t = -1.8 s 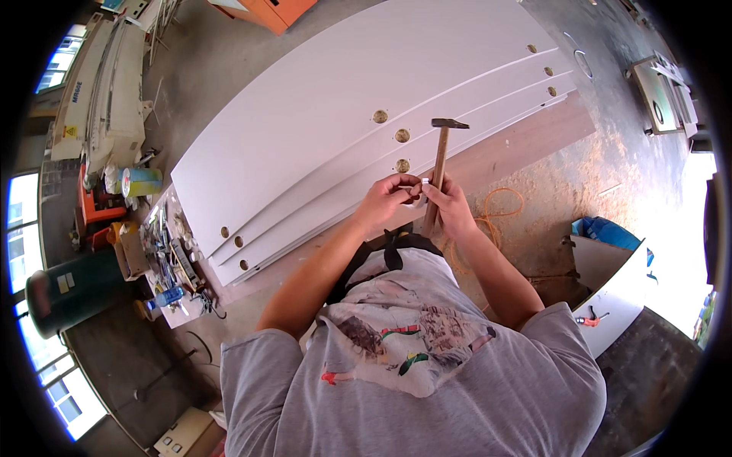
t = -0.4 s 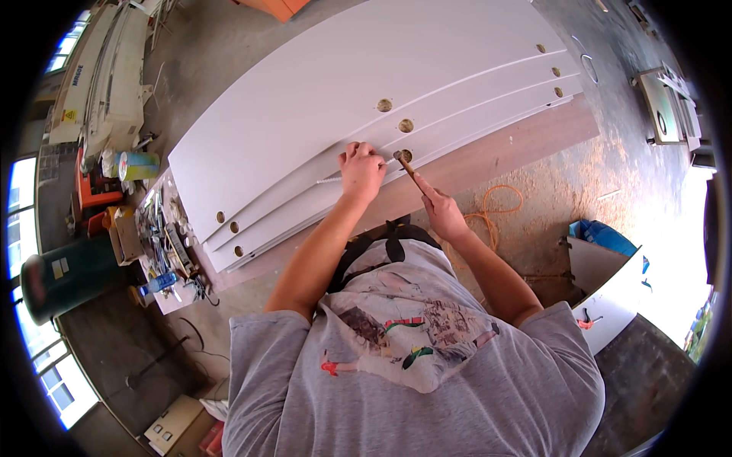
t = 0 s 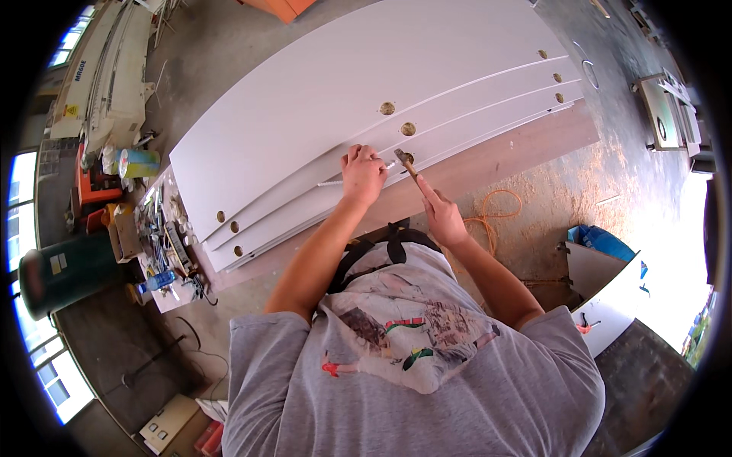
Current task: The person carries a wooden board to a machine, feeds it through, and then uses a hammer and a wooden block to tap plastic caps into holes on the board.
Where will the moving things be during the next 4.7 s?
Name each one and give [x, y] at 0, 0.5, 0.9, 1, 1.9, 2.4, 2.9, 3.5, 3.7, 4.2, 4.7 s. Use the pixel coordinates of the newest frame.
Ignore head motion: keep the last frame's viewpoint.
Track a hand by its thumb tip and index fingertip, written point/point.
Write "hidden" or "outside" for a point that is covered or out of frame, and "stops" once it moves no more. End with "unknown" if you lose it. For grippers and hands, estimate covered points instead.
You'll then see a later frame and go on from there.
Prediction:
wooden-handled hammer: [416, 179] [418, 181] [434, 183] [467, 180] [571, 78] [563, 71] [560, 72] [564, 70] [562, 69] stops
strip of white plastic caps: [356, 176] [348, 184] [367, 202] [377, 211] [510, 51] [508, 52] [511, 51] [503, 53] stops
left hand: [381, 171]/[381, 170] [376, 185]/[373, 185] [396, 203]/[394, 202] [403, 220]/[405, 217] [530, 54]/[527, 53] [530, 55]/[525, 52] [531, 54]/[527, 52] [522, 55]/[519, 51] [519, 55]/[517, 52] stops
right hand: [426, 200]/[419, 176] [424, 200]/[419, 174] [445, 201]/[443, 176] [470, 200]/[473, 185] [576, 100]/[577, 82] [570, 92]/[569, 72] [569, 95]/[567, 75] stops

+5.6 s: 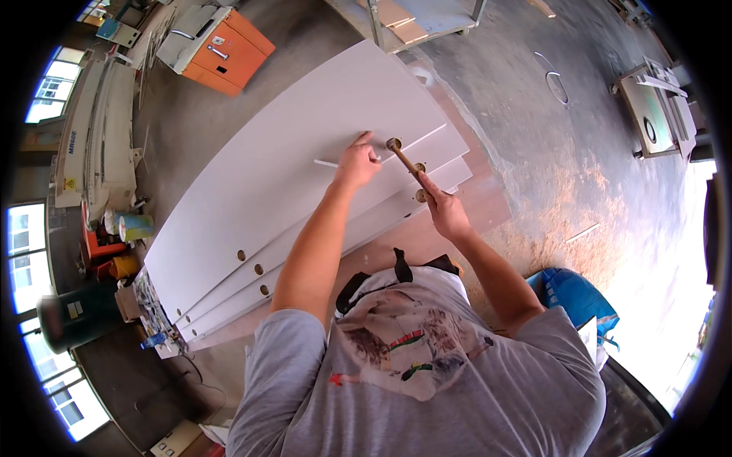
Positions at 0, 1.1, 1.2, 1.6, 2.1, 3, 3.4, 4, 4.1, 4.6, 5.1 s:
wooden-handled hammer: [414, 171] [446, 186] [443, 186] [444, 188] [436, 191] [430, 196] [435, 198] [449, 210] stops
strip of white plastic caps: [348, 165] [387, 165] [384, 166] [367, 171] [372, 178] [368, 182] [371, 189] [394, 195] stops
left hand: [378, 161]/[374, 162] [417, 166]/[413, 167] [413, 167]/[409, 168] [395, 173]/[393, 171] [402, 174]/[399, 173] [397, 176]/[393, 177] [386, 182]/[383, 183] [418, 191]/[414, 192] stops
right hand: [430, 197]/[425, 172] [455, 215]/[454, 192] [455, 215]/[454, 191] [455, 216]/[454, 192] [448, 218]/[446, 195] [445, 222]/[442, 199] [445, 224]/[443, 201] [460, 238]/[460, 216] stops

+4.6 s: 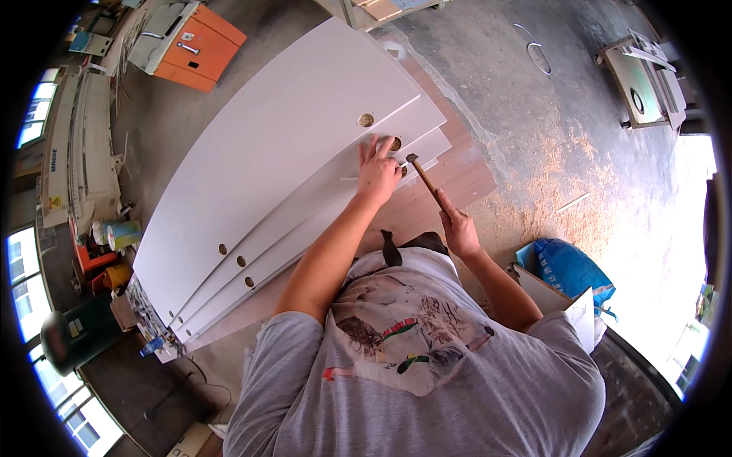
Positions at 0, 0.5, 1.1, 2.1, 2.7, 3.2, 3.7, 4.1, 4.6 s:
wooden-handled hammer: [430, 185] [432, 181] [426, 187] [421, 191] [417, 193] [419, 192] [426, 191] [368, 192] [224, 287]
strip of white plastic caps: [374, 174] [374, 174] [356, 183] [360, 186] [361, 188] [354, 191] [356, 200] [351, 216] hidden
left hand: [398, 168]/[394, 169] [397, 168]/[393, 170] [377, 172]/[374, 174] [382, 175]/[379, 176] [381, 177]/[378, 180] [376, 181]/[371, 183] [381, 189]/[379, 188] [364, 219]/[364, 206] [232, 292]/[234, 290]
right hand: [443, 213]/[441, 190] [442, 212]/[441, 188] [441, 215]/[439, 192] [435, 217]/[431, 194] [432, 220]/[428, 198] [433, 220]/[429, 197] [443, 214]/[438, 198] [389, 226]/[384, 211] [349, 284]/[345, 271]

